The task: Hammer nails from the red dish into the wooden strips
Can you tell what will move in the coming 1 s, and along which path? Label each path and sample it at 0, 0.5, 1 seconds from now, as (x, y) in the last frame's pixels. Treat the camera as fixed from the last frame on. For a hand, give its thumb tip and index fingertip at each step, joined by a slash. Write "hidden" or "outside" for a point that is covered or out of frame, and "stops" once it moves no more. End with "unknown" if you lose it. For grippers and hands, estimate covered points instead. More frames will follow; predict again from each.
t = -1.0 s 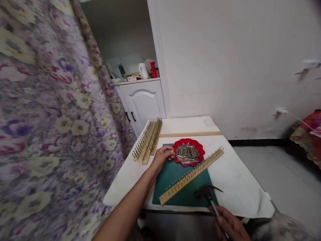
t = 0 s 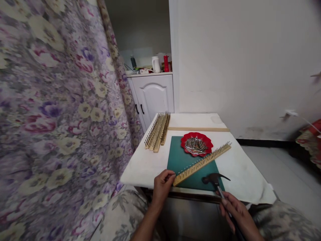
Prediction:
claw hammer: (220, 190) (220, 190) (191, 185)
right hand: (222, 198)/(217, 195) (222, 198)/(216, 194) (195, 195)/(190, 188)

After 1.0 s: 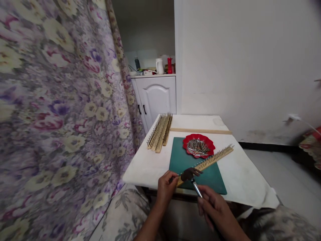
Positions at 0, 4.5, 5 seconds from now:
left hand: (177, 177)/(179, 180) (192, 147)/(193, 148) (193, 140)/(194, 141)

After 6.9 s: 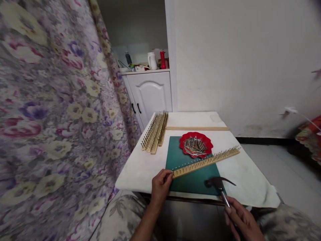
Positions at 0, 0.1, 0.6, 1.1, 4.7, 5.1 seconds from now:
claw hammer: (222, 193) (222, 194) (218, 195) (184, 180) (215, 190) (216, 192)
metal nail: hidden hidden hidden hidden (172, 143) (167, 170)
left hand: (172, 174)/(174, 175) (172, 174)/(174, 176) (172, 175)/(175, 176) (171, 177)/(176, 177) (173, 145)/(173, 144) (167, 168)/(165, 170)
right hand: (226, 206)/(221, 200) (226, 206)/(220, 200) (221, 207)/(216, 198) (184, 190)/(181, 185) (219, 200)/(210, 198) (219, 202)/(212, 200)

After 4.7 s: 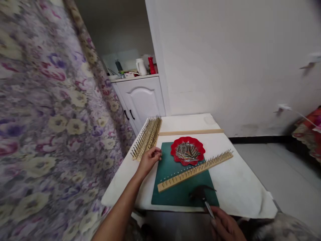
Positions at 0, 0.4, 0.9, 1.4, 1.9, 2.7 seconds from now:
claw hammer: (207, 204) (207, 207) (207, 208) (207, 208) (190, 205) (161, 194)
metal nail: (160, 153) (156, 183) (158, 184) (159, 184) stops
left hand: (162, 155)/(162, 154) (155, 181)/(154, 184) (157, 185)/(159, 186) (158, 186)/(160, 188) (158, 187)/(161, 188) (158, 188)/(160, 191)
right hand: (210, 216)/(202, 214) (209, 219)/(204, 216) (208, 221)/(205, 216) (209, 221)/(205, 217) (191, 221)/(188, 209) (162, 204)/(160, 194)

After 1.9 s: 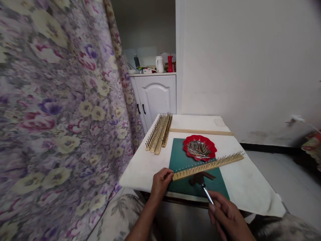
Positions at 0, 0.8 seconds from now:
claw hammer: (205, 190) (179, 178)
right hand: (208, 202)/(202, 195) (181, 186)/(177, 179)

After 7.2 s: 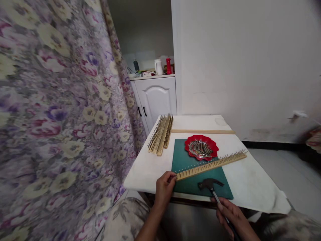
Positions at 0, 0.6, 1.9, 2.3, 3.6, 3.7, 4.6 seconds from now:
claw hammer: (214, 194) (195, 188) (201, 189) hidden (184, 183) (186, 182) (218, 198)
right hand: (217, 202)/(210, 201) (197, 200)/(192, 192) (203, 202)/(199, 193) unknown

